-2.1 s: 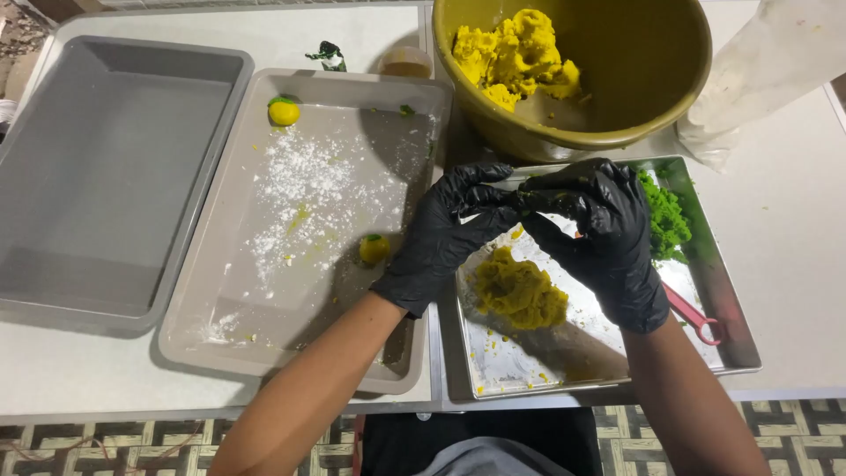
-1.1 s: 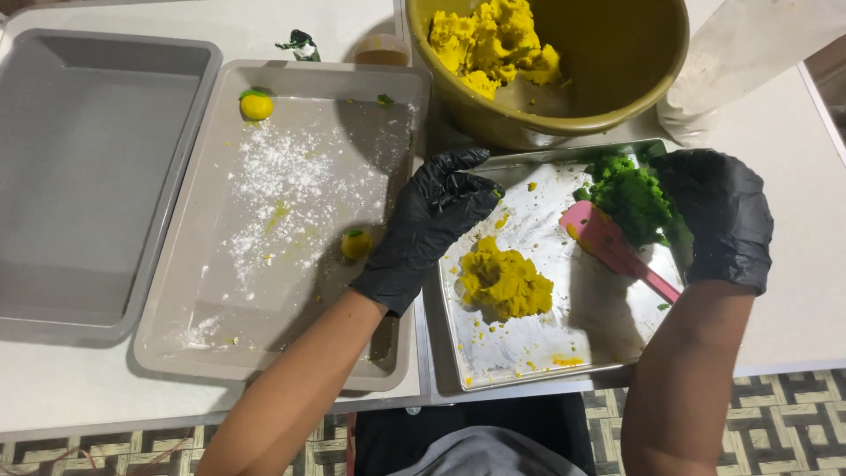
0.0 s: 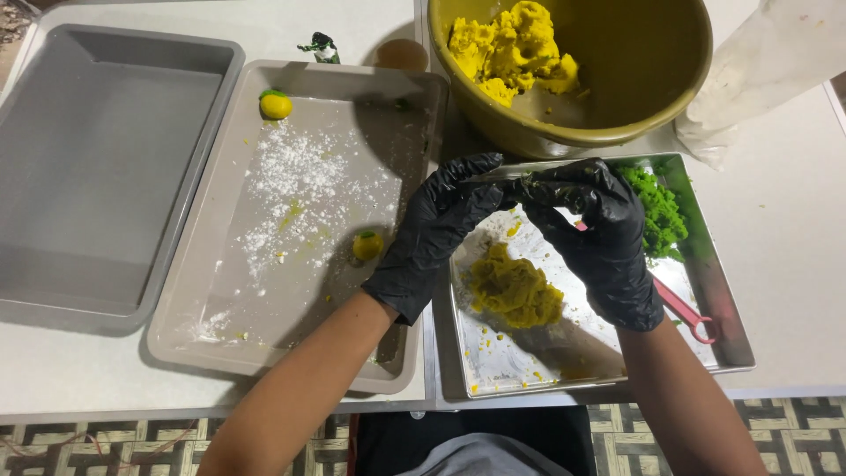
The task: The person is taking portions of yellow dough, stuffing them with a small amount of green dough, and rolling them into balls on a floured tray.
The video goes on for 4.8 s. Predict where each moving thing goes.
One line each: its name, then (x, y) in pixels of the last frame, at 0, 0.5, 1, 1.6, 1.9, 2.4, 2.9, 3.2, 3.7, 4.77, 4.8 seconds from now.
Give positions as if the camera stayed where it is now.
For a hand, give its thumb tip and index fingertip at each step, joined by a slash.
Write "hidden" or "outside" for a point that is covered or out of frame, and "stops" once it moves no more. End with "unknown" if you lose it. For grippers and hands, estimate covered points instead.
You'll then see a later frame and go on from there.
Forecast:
small piece of green dough: (509, 197) (519, 195) (525, 194) (526, 193) (519, 205) (518, 208) (509, 203) (504, 201) (511, 203) (520, 201) (520, 201)
left hand: (481, 183)/(488, 161) (491, 187)/(508, 166) (503, 191)/(504, 160) (498, 189)/(504, 158) (505, 203)/(502, 167) (511, 213)/(503, 169) (500, 209)/(493, 162) (496, 208)/(490, 162) (503, 210)/(496, 166) (504, 203)/(508, 162) (507, 203)/(511, 163)
right hand: (525, 200)/(540, 189) (532, 197)/(556, 173) (531, 203)/(556, 179) (535, 188)/(551, 172) (520, 203)/(543, 184) (519, 212)/(539, 194) (680, 149)/(688, 141) (744, 151)/(740, 143) (694, 128)/(713, 140) (529, 194)/(557, 177) (530, 193)/(556, 176)

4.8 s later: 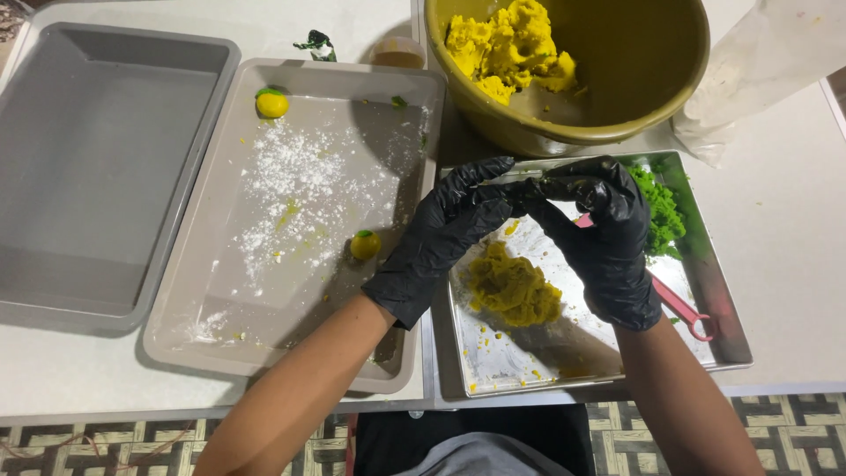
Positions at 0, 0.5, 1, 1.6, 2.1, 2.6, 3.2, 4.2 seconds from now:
small piece of green dough: (517, 202) (520, 202) (531, 197) (532, 194) (527, 192) (531, 184) (531, 194) (524, 190)
left hand: (504, 204)/(507, 164) (504, 205)/(505, 161) (509, 207)/(515, 165) (510, 201)/(517, 160) (504, 206)/(509, 163) (506, 204)/(515, 163) (507, 198)/(514, 163) (476, 173)/(507, 164)

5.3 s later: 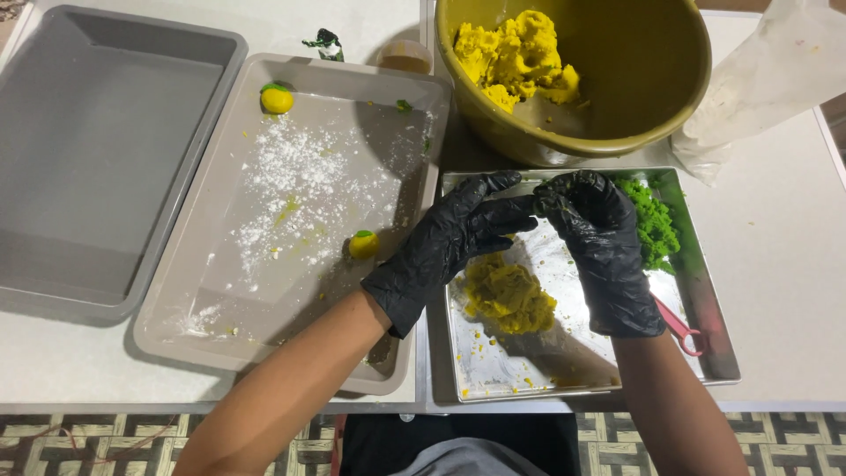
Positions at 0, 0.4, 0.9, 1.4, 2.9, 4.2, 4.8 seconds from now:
right hand: (548, 200)/(565, 179) (536, 206)/(559, 178) (539, 200)/(551, 171) (526, 202)/(548, 180) (520, 234)/(532, 201) (530, 239)/(548, 176) (524, 234)/(551, 167)

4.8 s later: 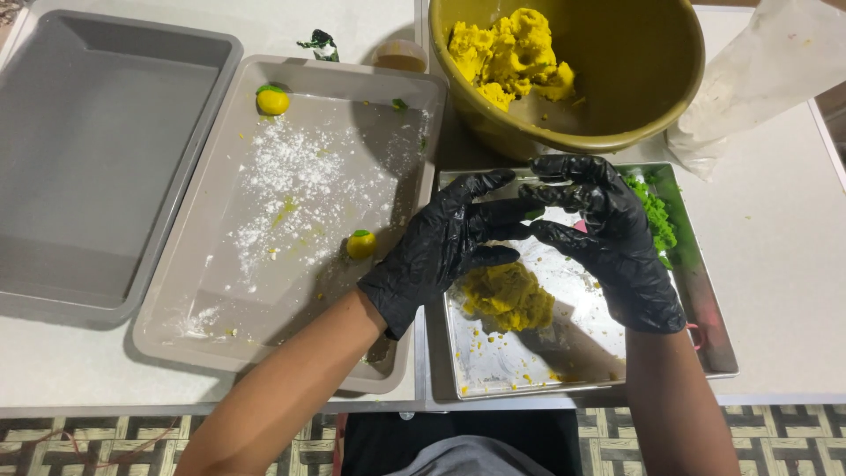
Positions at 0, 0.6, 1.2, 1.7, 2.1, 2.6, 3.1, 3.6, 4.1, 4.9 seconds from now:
small piece of green dough: (533, 214) (530, 215) (521, 206) (516, 208) (513, 202) (526, 199) (527, 193) (535, 196) (535, 191) (536, 198)
left hand: (479, 181)/(514, 178) (473, 179)/(511, 176) (460, 175)/(501, 171) (458, 177)/(495, 173) (456, 171)/(492, 167) (465, 170)/(504, 166) (460, 166)/(502, 160) (462, 167)/(502, 163) (456, 166)/(499, 162) (473, 175)/(509, 168)
right hand: (522, 231)/(549, 164) (539, 223)/(546, 200) (695, 157)/(697, 145) (642, 206)/(651, 194) (665, 181)/(671, 174) (547, 200)/(570, 173) (542, 196)/(569, 174) (538, 197)/(555, 183) (542, 192)/(558, 175) (528, 201)/(551, 171)

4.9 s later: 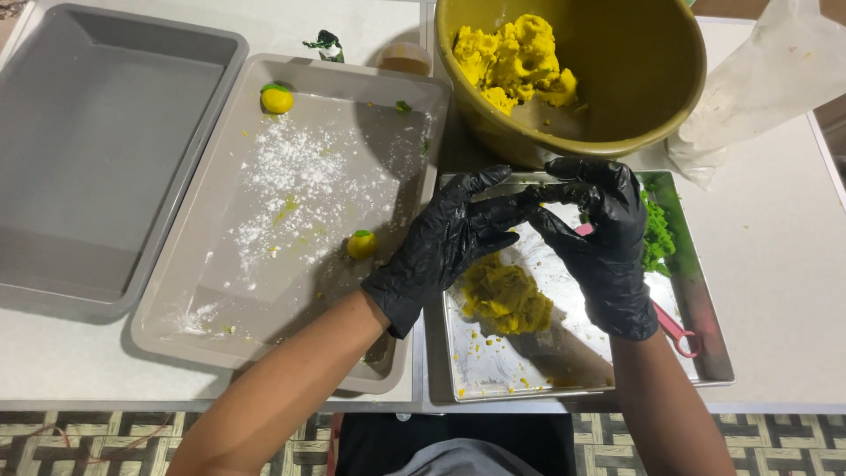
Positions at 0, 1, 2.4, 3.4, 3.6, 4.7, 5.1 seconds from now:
right hand: (525, 202)/(548, 173) (535, 190)/(575, 163) (538, 193)/(563, 176) (539, 196)/(567, 182) (542, 195)/(573, 175) (537, 200)/(565, 183) (540, 200)/(574, 180)

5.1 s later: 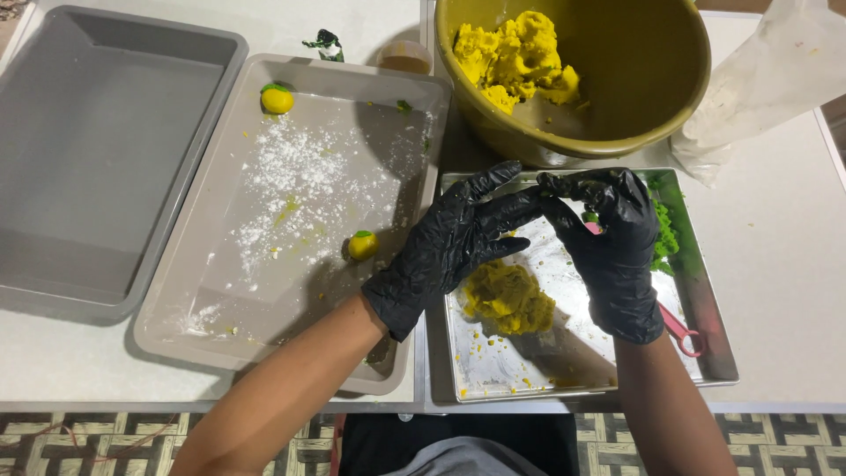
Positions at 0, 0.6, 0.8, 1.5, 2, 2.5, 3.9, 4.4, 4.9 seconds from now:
left hand: (470, 179)/(516, 165) (471, 180)/(516, 164) (480, 183)/(519, 165) (462, 169)/(508, 162) (463, 172)/(515, 166) (477, 171)/(525, 169) (431, 159)/(517, 153) (445, 170)/(523, 165) (423, 163)/(515, 153)
right hand: (541, 200)/(575, 180) (534, 196)/(559, 183) (534, 203)/(551, 178) (536, 200)/(555, 177) (554, 185)/(561, 170) (556, 199)/(572, 174) (535, 203)/(569, 168) (527, 206)/(556, 179) (544, 203)/(578, 176)

